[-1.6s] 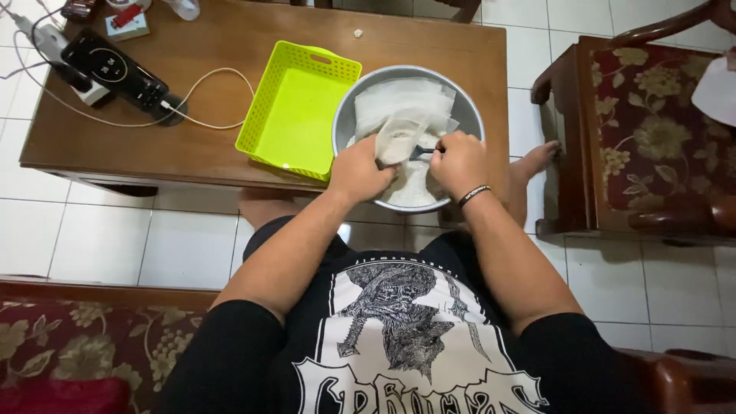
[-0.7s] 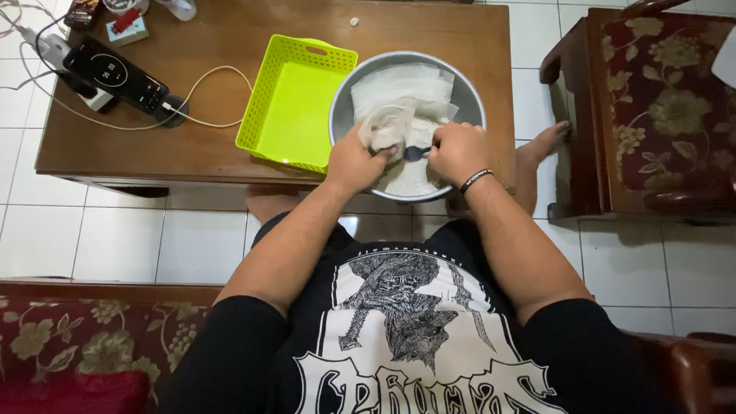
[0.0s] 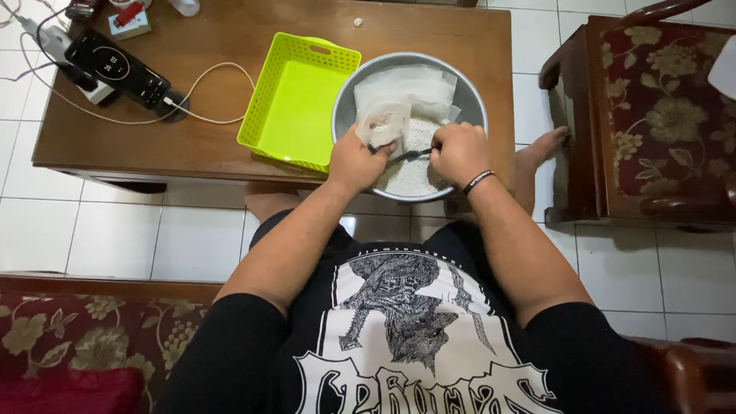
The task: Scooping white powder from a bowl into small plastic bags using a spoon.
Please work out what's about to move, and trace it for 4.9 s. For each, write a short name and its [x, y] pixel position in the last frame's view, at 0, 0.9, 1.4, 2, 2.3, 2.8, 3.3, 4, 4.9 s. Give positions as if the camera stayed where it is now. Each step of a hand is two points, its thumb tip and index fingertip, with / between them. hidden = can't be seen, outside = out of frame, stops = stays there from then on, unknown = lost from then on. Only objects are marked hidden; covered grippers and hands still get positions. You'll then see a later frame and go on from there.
small clear plastic bag: [384, 128] [386, 128] [386, 125] [390, 124] [390, 127] [392, 129] [393, 129] [406, 134] [401, 134]
dark spoon: [421, 153] [411, 166] [411, 164] [421, 166] [432, 147] [431, 152] [438, 147] [481, 118] [435, 107]
left hand: [398, 140]/[376, 123] [394, 143]/[376, 125] [393, 144]/[375, 124] [390, 146]/[377, 125] [390, 149]/[378, 128] [394, 150]/[380, 127] [396, 151]/[380, 127] [398, 159]/[389, 135] [396, 160]/[390, 135]
right hand: [434, 153]/[436, 151] [425, 161]/[422, 158] [422, 163]/[422, 160] [434, 161]/[433, 159] [447, 149]/[448, 149] [439, 153]/[440, 153] [451, 149]/[449, 146] [506, 114]/[497, 113] [458, 106]/[453, 102]

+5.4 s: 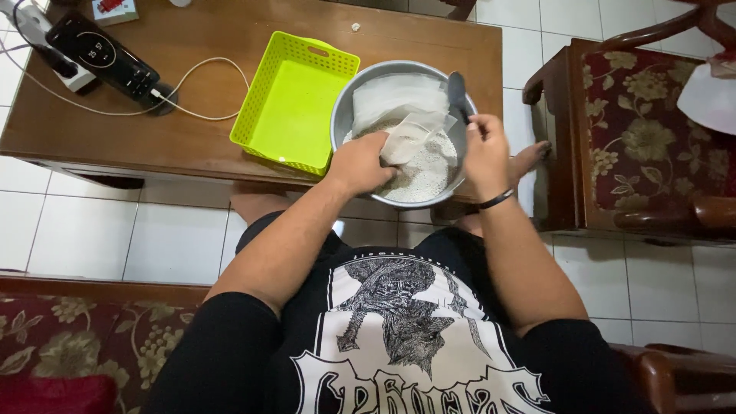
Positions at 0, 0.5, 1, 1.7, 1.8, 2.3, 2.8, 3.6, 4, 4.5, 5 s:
small clear plastic bag: [408, 140] [404, 142] [405, 142] [398, 149] [394, 150] [394, 150] [400, 143] [399, 115] [404, 107] [405, 130] [396, 126]
dark spoon: [462, 107] [428, 126] [420, 128] [421, 130] [421, 129] [419, 128] [419, 128] [434, 133] [426, 145] [429, 159] [421, 153]
left hand: [395, 170]/[390, 142] [393, 167]/[387, 141] [397, 167]/[391, 134] [408, 186]/[408, 125] [443, 312]/[491, 285] [476, 404]/[581, 379] [398, 174]/[367, 110] [411, 144]/[392, 124] [421, 144]/[396, 127] [423, 168]/[403, 107] [413, 153]/[391, 117]
right hand: [475, 126]/[470, 120] [425, 145]/[434, 138] [418, 146]/[424, 146] [419, 143]/[427, 148] [424, 147]/[431, 154] [420, 146]/[424, 149] [418, 144]/[421, 143] [413, 151]/[425, 129] [403, 171]/[422, 123] [410, 170]/[419, 135] [407, 174]/[413, 128]

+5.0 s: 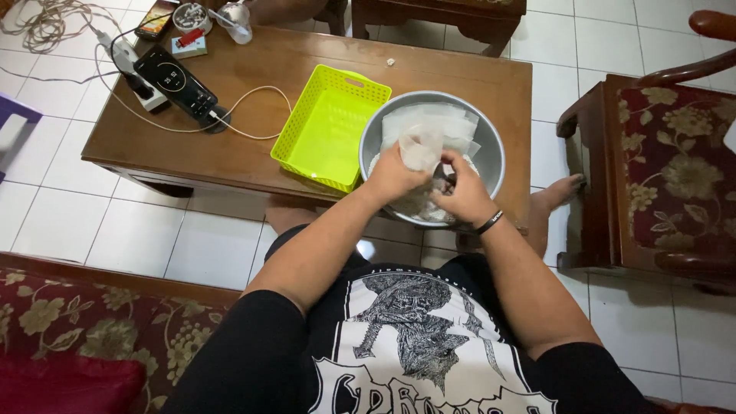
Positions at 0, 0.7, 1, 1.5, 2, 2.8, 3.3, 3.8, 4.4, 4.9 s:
dark spoon: [445, 176] [460, 165] [459, 166] [457, 166] [454, 168] [455, 165] [457, 158] [459, 149] [447, 189] [462, 175]
left hand: [436, 175]/[418, 141] [426, 170]/[410, 142] [427, 177]/[413, 143] [424, 179]/[407, 143] [424, 178]/[406, 145] [422, 176]/[403, 143] [419, 176]/[400, 146] [412, 162]/[396, 135] [416, 168]/[401, 139] [422, 172]/[409, 137]
right hand: [430, 195]/[438, 152] [447, 174]/[456, 149] [447, 173]/[453, 150] [444, 172]/[452, 154] [444, 173]/[452, 152] [443, 174]/[451, 154] [461, 164]/[456, 151] [470, 154]/[465, 146] [452, 188]/[454, 186] [466, 172]/[468, 172]

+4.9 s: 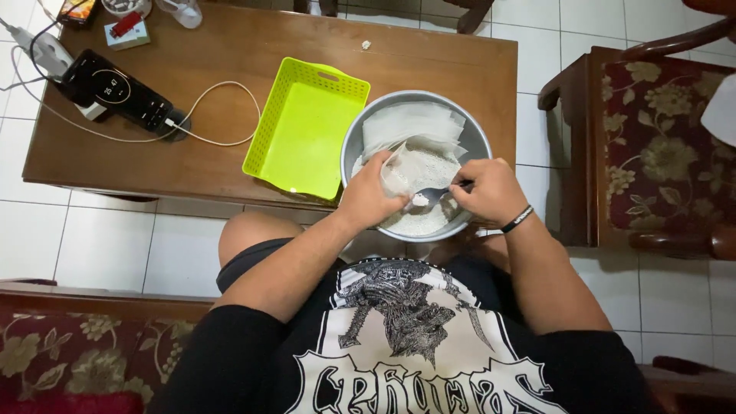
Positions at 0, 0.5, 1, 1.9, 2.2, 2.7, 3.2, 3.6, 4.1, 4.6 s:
dark spoon: [449, 190] [453, 157] [435, 155] [432, 208] [465, 183] [438, 153] [462, 175] [449, 203] [450, 204] [470, 164]
right hand: [453, 187]/[455, 186] [456, 154]/[462, 154] [447, 157]/[447, 152] [438, 203]/[438, 202] [473, 179]/[472, 178] [448, 155]/[447, 148] [471, 172]/[472, 166] [458, 201]/[458, 198] [456, 199]/[458, 197] [482, 158]/[481, 158]

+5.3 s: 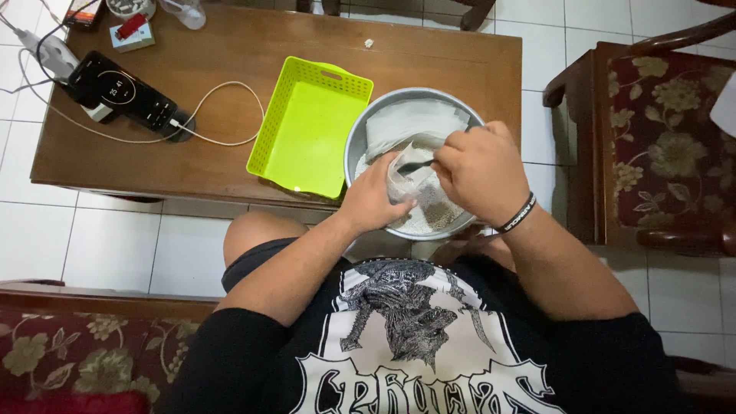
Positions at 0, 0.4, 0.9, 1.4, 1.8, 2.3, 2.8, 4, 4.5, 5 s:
dark spoon: [429, 163] [472, 172] [432, 213] [477, 176] [441, 155] [456, 190] [440, 204] [438, 152] [447, 193] [434, 211]
right hand: [440, 161]/[442, 161] [482, 167]/[485, 166] [438, 210]/[441, 207] [488, 172]/[488, 171] [453, 157]/[452, 152] [466, 187]/[468, 185] [447, 200]/[450, 198] [450, 155]/[450, 151] [455, 192]/[456, 190] [444, 208]/[445, 207]

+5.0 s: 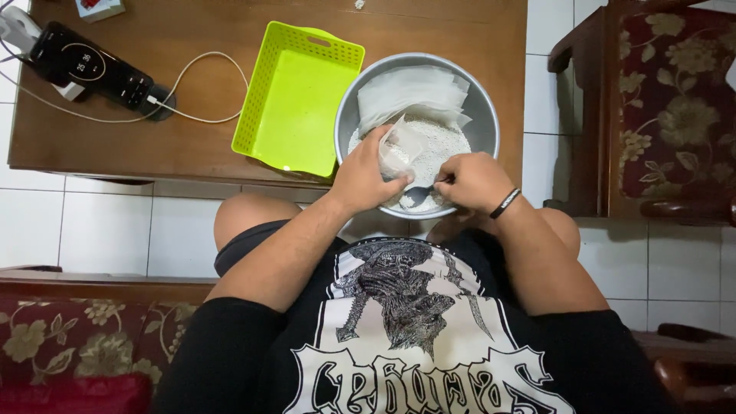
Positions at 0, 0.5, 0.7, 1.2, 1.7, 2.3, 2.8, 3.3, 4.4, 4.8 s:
dark spoon: [431, 189] [478, 138] [453, 129] [481, 115] [441, 183] [480, 140] [439, 130] [454, 169] [458, 133] [457, 119]
right hand: [441, 185]/[442, 184] [491, 134]/[491, 132] [467, 129]/[469, 126] [489, 120]/[493, 114] [447, 180]/[447, 177] [490, 137]/[490, 139] [446, 132]/[449, 126] [462, 166]/[464, 166] [470, 134]/[469, 129] [466, 126]/[468, 118]

